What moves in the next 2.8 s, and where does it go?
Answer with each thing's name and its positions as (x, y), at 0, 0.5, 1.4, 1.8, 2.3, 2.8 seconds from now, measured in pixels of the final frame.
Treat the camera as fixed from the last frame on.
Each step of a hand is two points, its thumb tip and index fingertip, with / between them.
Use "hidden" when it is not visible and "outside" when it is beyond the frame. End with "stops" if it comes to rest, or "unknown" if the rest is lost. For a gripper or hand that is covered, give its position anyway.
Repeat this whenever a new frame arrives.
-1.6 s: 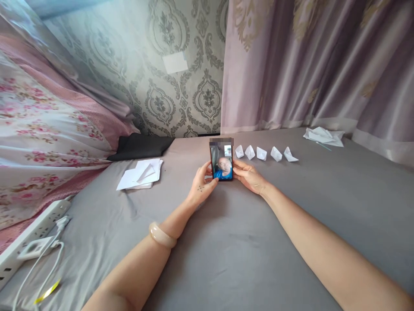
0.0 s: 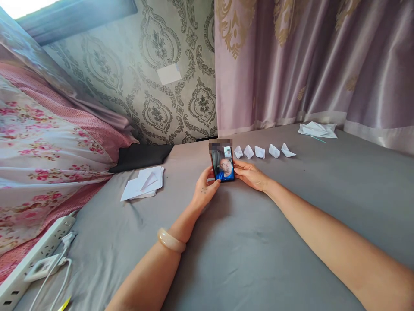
left hand: (222, 180)/(216, 166) (222, 180)/(216, 166) (218, 174)/(216, 167) stops

